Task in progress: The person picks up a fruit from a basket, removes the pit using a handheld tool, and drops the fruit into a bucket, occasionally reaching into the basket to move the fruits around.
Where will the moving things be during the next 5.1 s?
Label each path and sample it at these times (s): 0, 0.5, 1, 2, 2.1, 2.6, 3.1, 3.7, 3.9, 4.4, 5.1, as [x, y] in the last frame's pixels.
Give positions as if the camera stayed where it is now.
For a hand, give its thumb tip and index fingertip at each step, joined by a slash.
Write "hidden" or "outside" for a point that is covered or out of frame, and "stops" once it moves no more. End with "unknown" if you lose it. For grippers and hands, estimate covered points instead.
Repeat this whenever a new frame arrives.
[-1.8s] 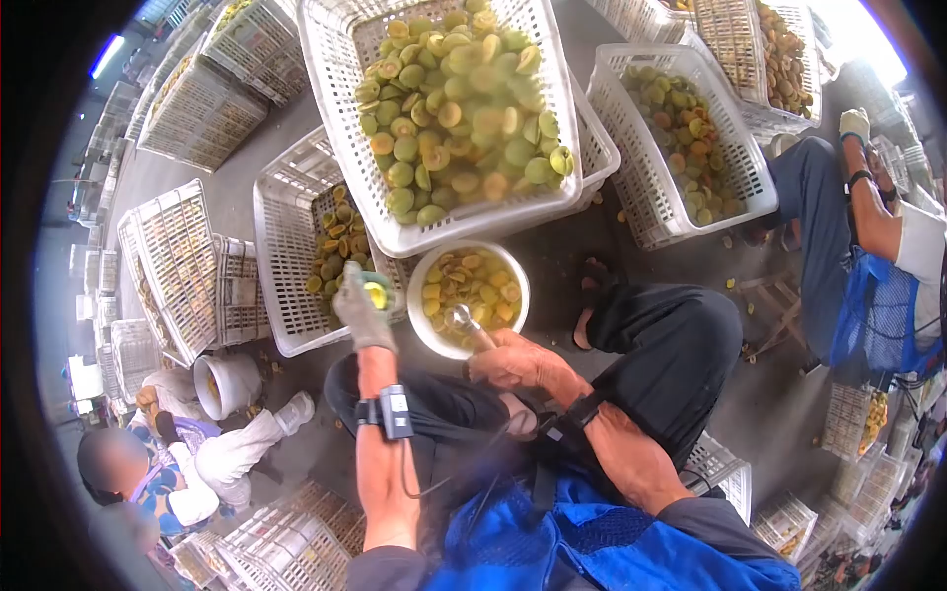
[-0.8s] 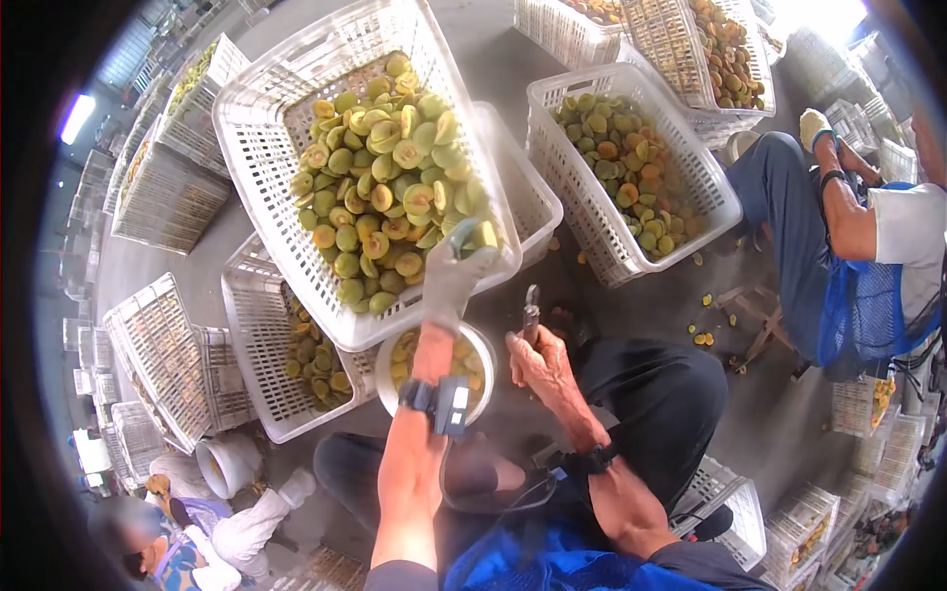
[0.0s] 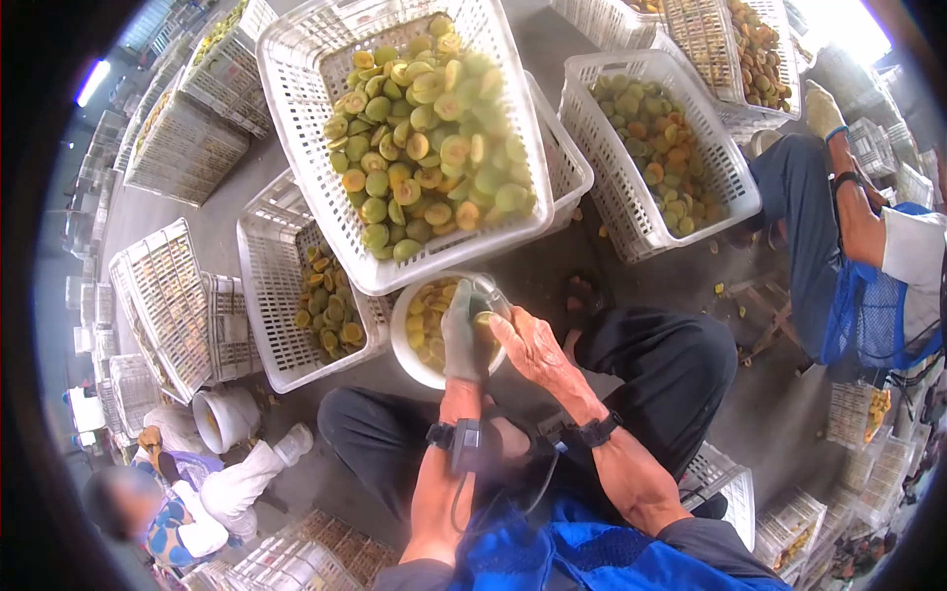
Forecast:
metal pitting tool: [496, 300] [513, 310] [491, 333] [446, 349] [453, 354] [498, 315] [536, 285] [493, 283] [505, 276] [480, 325] [476, 340]
green fruit half: [482, 316] [479, 330] [470, 328] [422, 323] [393, 323] hidden hidden hidden hidden hidden hidden
green fruit half: hidden hidden hidden hidden hidden hidden hidden [464, 272] [479, 290] [463, 314] [464, 326]
left hand: [478, 293]/[491, 294] [449, 300]/[474, 301] [436, 304]/[465, 302] [402, 289]/[428, 308] [370, 291]/[403, 306] [339, 246]/[333, 240] [519, 203]/[513, 178] [434, 247]/[449, 246] [447, 265]/[455, 262] [426, 280]/[453, 285] [442, 283]/[471, 311]
right hand: [495, 319]/[501, 321] [509, 334]/[524, 329] [512, 350]/[517, 348] [451, 381]/[462, 385] [458, 383]/[468, 389] [491, 336]/[499, 347] [523, 307]/[530, 319] [502, 310]/[506, 305] [491, 303]/[492, 309] [491, 343]/[497, 335] [482, 362]/[488, 359]

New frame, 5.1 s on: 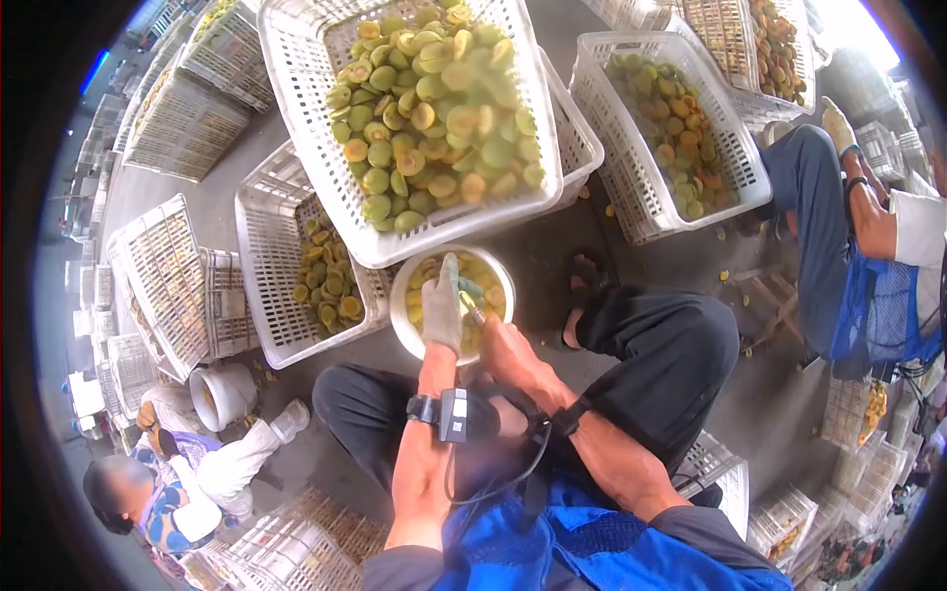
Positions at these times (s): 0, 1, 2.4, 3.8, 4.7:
metal pitting tool: [478, 316] [477, 303] [447, 332] [461, 271] [449, 317]
green fruit half: [466, 301] [457, 290] [445, 310] [412, 256] [440, 301]
left hand: [444, 256]/[474, 286] [423, 258]/[452, 266] [436, 267]/[452, 293] [380, 219]/[408, 227] [440, 266]/[450, 285]
right hand: [484, 339]/[490, 336] [482, 313]/[491, 314] [448, 361]/[457, 368] [478, 299]/[484, 294] [457, 341]/[463, 347]

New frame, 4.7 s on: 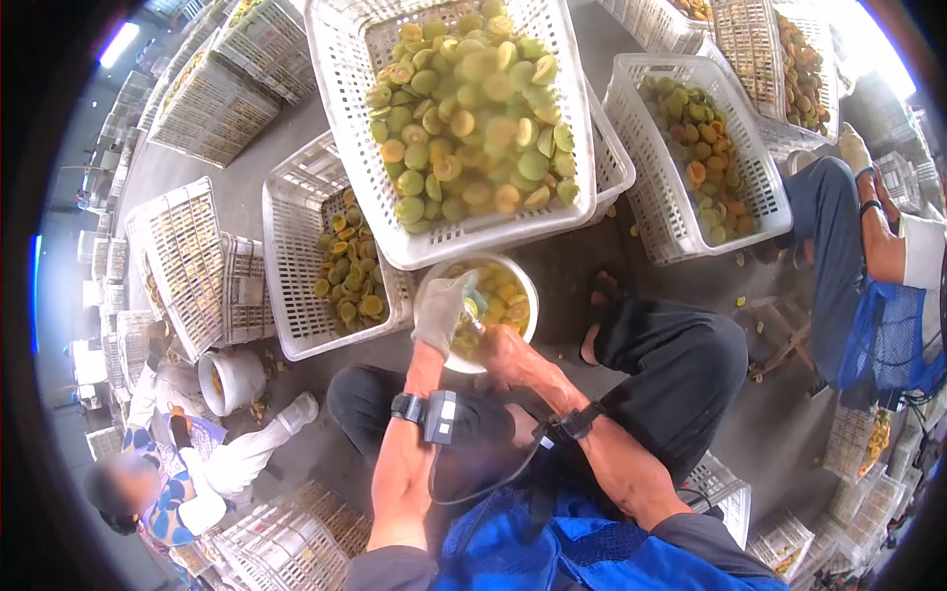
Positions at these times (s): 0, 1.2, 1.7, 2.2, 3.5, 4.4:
metal pitting tool: [476, 324] [505, 314] [534, 301] [548, 252] [489, 310] [475, 321]
green fruit half: hidden hidden hidden [516, 258] [473, 302] [467, 304]
left hand: [471, 273]/[480, 293] [358, 224]/[357, 222] [501, 128]/[486, 116] [507, 246]/[509, 237] [454, 269]/[473, 280] [461, 281]/[458, 280]
right hand: [483, 348]/[488, 355] [503, 339]/[509, 349] [526, 314]/[528, 322] [521, 257]/[520, 261] [507, 339]/[511, 333] [480, 353]/[480, 351]

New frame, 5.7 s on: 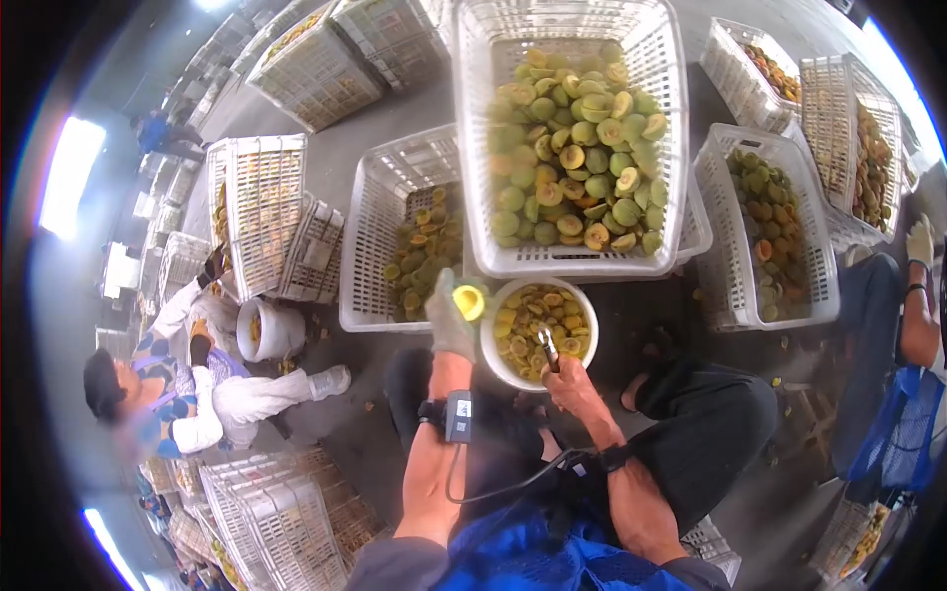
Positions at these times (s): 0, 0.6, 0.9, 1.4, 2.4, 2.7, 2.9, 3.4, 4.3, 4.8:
metal pitting tool: [549, 349] [598, 327] [616, 313] [649, 288] [625, 244] [563, 285] [552, 294] [576, 291] [573, 336] [550, 344]
green fruit half: hidden hidden hidden [612, 243] [541, 269] [529, 280] [532, 287] [554, 303] [560, 322] [542, 328]
left hand: [443, 270]/[469, 279] [605, 214]/[592, 199] [632, 226]/[618, 197] [611, 260]/[603, 225] [515, 254]/[543, 248] [495, 248]/[534, 253] [501, 256]/[536, 261] [530, 281]/[543, 272] [544, 297]/[561, 297] [536, 296]/[554, 309]
right hand: [546, 368]/[552, 384] [586, 350]/[582, 353] [600, 340]/[602, 350] [629, 292]/[625, 302] [609, 265]/[610, 275] [571, 308]/[579, 302] [564, 319]/[571, 316] [562, 312]/[562, 308] [583, 354]/[587, 354] [553, 371]/[558, 365]

